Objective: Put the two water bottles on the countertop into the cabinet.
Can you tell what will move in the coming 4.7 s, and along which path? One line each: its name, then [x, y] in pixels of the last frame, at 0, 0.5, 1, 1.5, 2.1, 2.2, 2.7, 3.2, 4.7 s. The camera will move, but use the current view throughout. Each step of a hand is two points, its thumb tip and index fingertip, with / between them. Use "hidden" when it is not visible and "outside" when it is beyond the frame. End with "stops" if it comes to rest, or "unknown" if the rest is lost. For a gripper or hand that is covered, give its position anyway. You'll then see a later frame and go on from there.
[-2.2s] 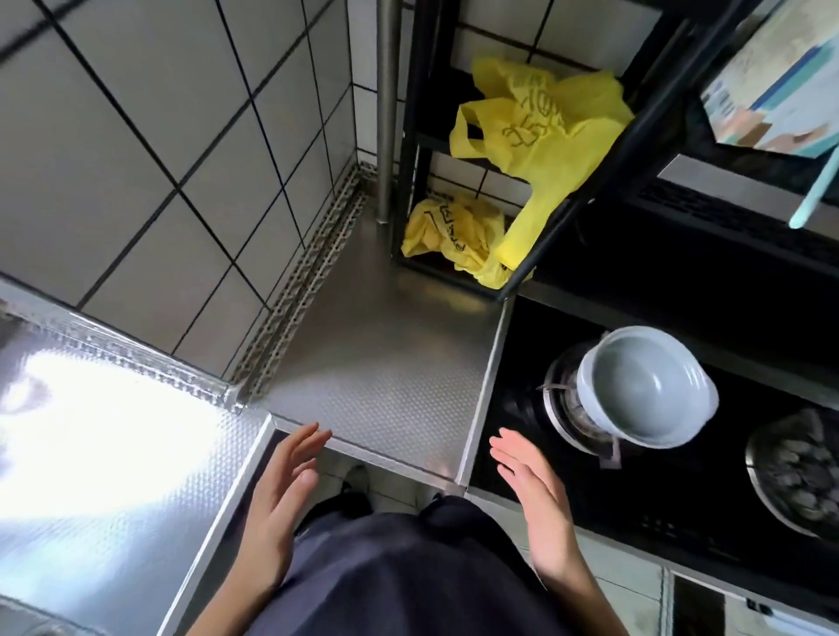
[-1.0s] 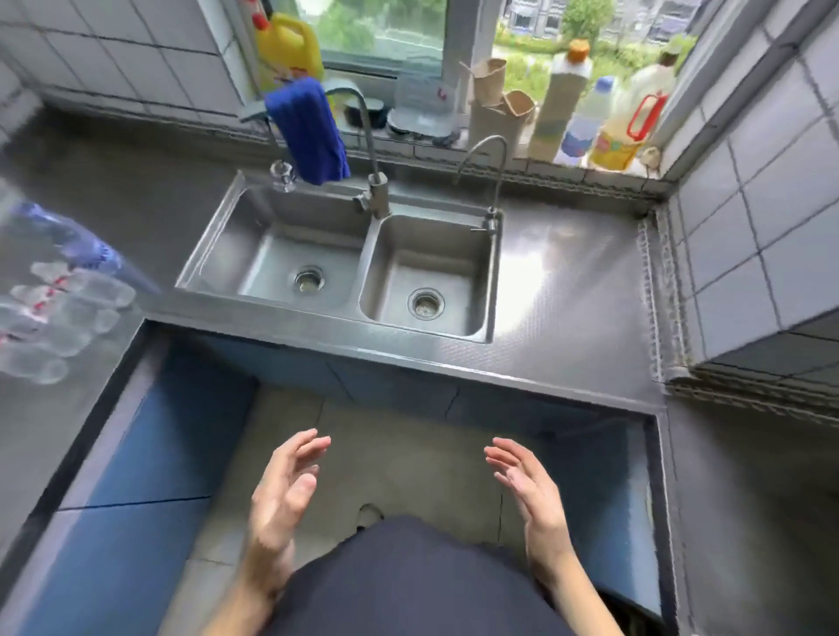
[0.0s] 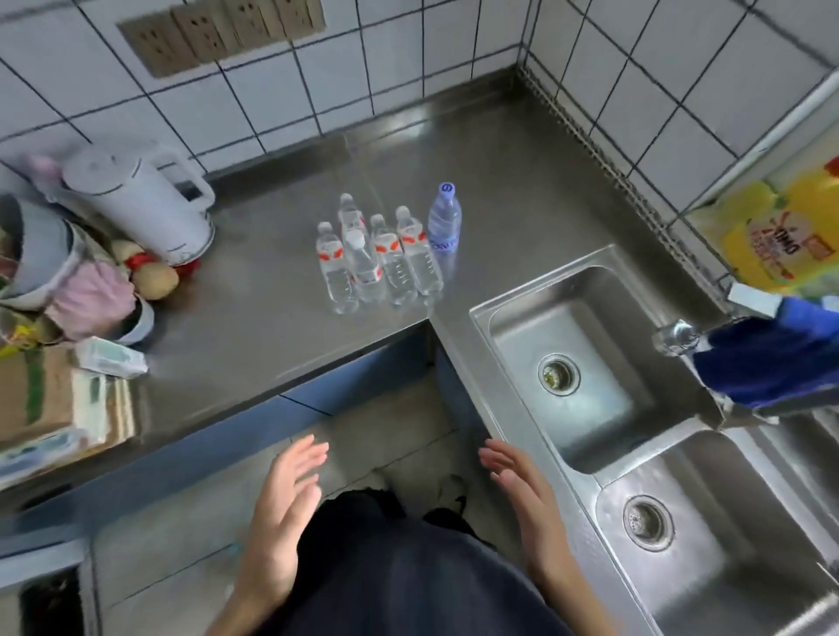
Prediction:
clear water bottle with red and white label: [336, 270] [336, 270] [336, 270] [339, 270] [264, 295] [245, 308] [241, 305] [290, 348] outside
clear water bottle with red and white label: [364, 268] [364, 268] [364, 268] [368, 276] [364, 256] [365, 259] [366, 284] [402, 429] outside
left hand: [313, 486]/[317, 440] [208, 341]/[219, 323] [270, 255]/[276, 256] [349, 254]/[341, 268] [276, 286]/[260, 277] [267, 297]/[242, 287] [254, 309]/[233, 286] [283, 368]/[283, 335] outside
right hand: [495, 473]/[483, 448] [356, 321]/[355, 310] [349, 273]/[374, 248] [347, 289]/[365, 260] [342, 269]/[351, 246] [342, 271]/[353, 255] [337, 296]/[353, 272] [364, 421]/[400, 415] outside

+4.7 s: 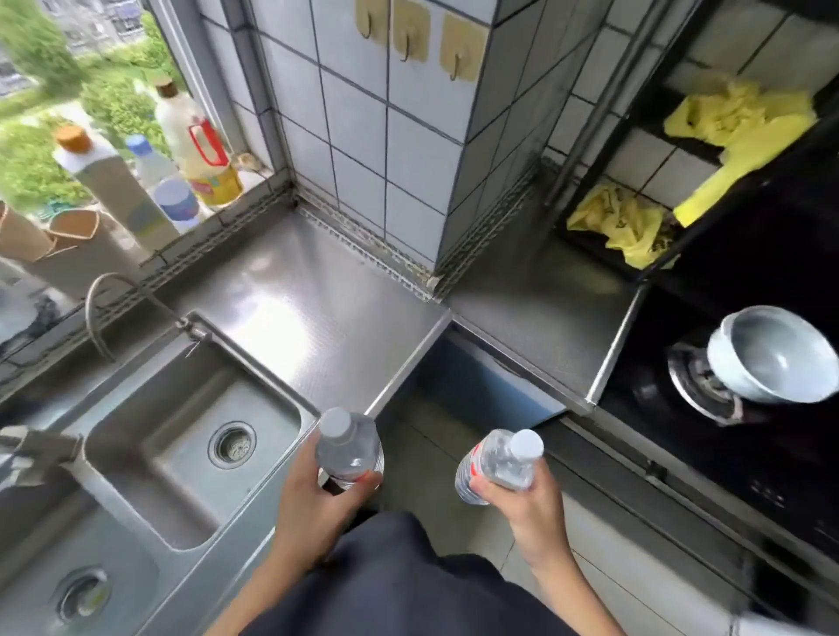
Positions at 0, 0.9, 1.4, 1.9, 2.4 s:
clear water bottle with red and white label: [347, 449] [606, 322] [747, 179] outside hidden
clear water bottle with red and white label: [498, 466] [726, 405] outside outside hidden
left hand: [378, 477]/[356, 435] [609, 358]/[594, 328] [746, 220]/[716, 190] outside unknown
right hand: [474, 486]/[491, 451] [697, 407]/[710, 398] [819, 221]/[832, 204] outside unknown

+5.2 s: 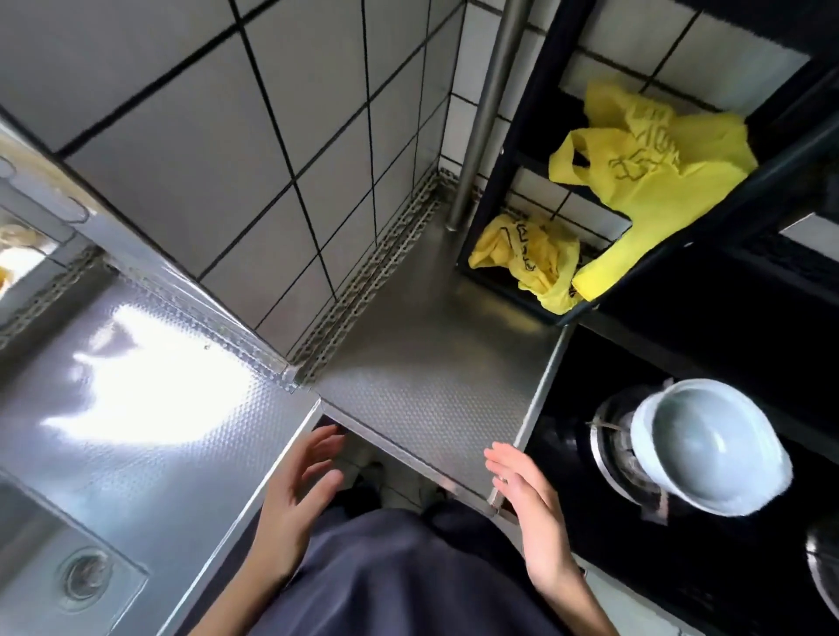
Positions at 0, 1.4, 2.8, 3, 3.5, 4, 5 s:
left hand: [339, 474]/[341, 433] outside unknown
right hand: [502, 474]/[488, 449] outside unknown

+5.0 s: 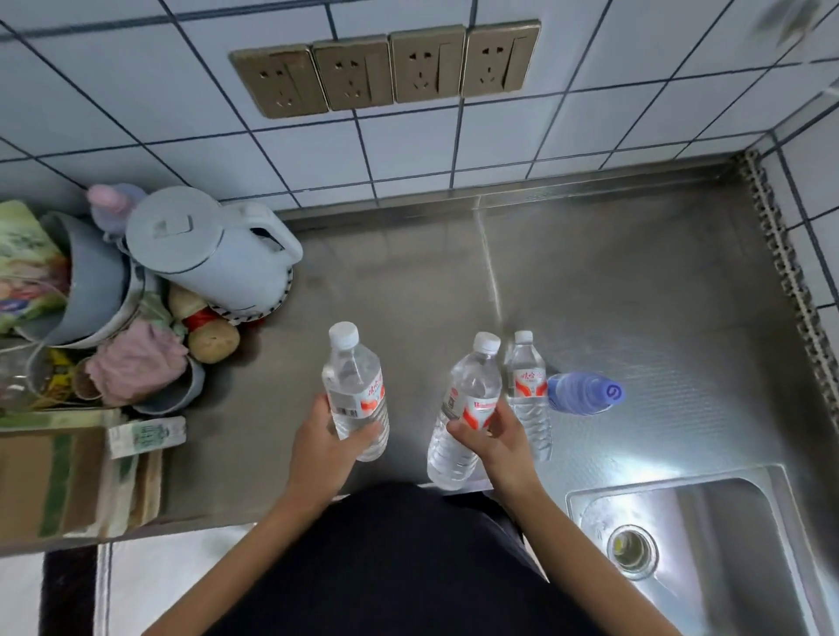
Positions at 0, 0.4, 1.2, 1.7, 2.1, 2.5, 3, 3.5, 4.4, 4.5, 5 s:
clear water bottle with red and white label: [355, 392] [317, 433] [383, 604] outside outside outside outside hidden hidden hidden hidden
clear water bottle with red and white label: [465, 412] [457, 450] outside outside outside outside outside outside hidden hidden hidden
left hand: [380, 427]/[357, 395] [341, 476]/[318, 435] outside/[386, 624] outside outside outside outside outside unknown
right hand: [449, 424]/[460, 398] [434, 474]/[454, 442] outside outside outside outside outside outside unknown

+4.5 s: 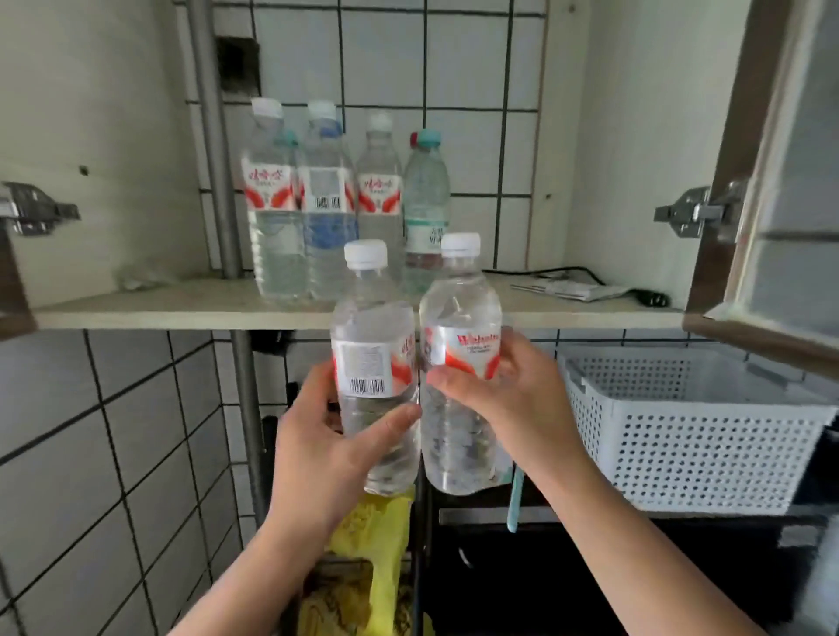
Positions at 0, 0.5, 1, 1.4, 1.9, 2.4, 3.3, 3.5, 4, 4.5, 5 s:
clear water bottle with red and white label: [376, 367] [371, 195] [371, 198] [377, 203] [374, 204] hidden hidden hidden hidden hidden hidden
clear water bottle with red and white label: [460, 363] [435, 187] [428, 197] [428, 203] [425, 205] hidden hidden hidden hidden hidden hidden
left hand: [416, 409]/[379, 363] [404, 217]/[371, 201] [394, 273]/[346, 203] [380, 276]/[357, 211] [357, 347]/[335, 300] outside outside outside unknown
right hand: [432, 381]/[448, 349] [399, 174]/[427, 189] [407, 294]/[453, 218] [403, 289]/[447, 239] [453, 303]/[461, 275] outside outside outside outside unknown

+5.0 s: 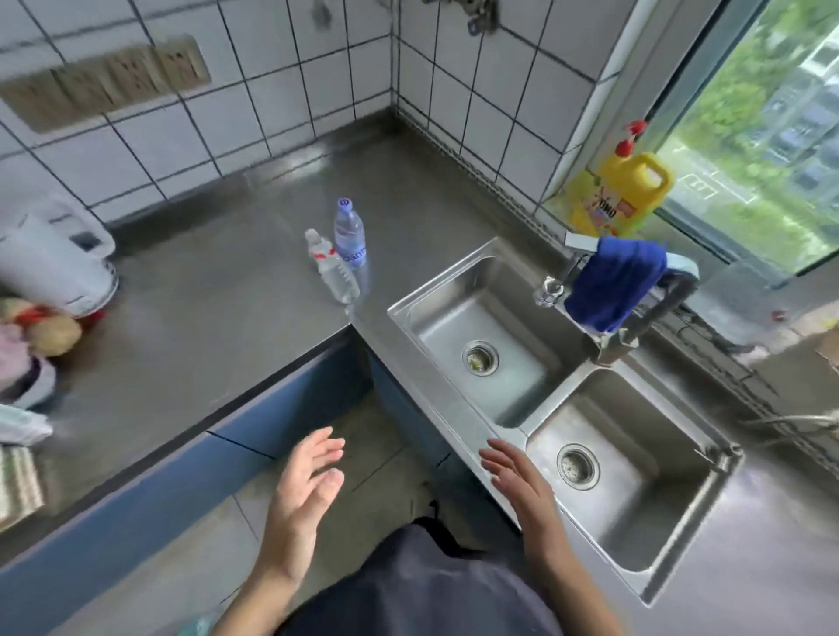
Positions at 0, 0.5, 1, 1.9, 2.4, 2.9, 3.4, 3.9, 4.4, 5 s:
clear water bottle with red and white label: [333, 268] [333, 268] [333, 268] [330, 267] [274, 264] [226, 296] [306, 307] [442, 427] [588, 633] outside
blue water bottle: [349, 233] [349, 233] [349, 233] [355, 246] [359, 265] [327, 298] [414, 409] outside outside outside
left hand: [343, 473]/[338, 430] [258, 371]/[253, 354] [188, 271]/[193, 267] [341, 259]/[323, 270] [288, 260]/[273, 252] [239, 297]/[222, 285] [300, 328]/[304, 298] [430, 471]/[449, 428] outside outside
right hand: [488, 470]/[483, 447] [408, 361]/[396, 348] [318, 275]/[311, 261] [334, 242]/[347, 225] [338, 245]/[348, 249] [297, 278]/[316, 277] [383, 388]/[411, 387] [482, 631]/outside outside outside

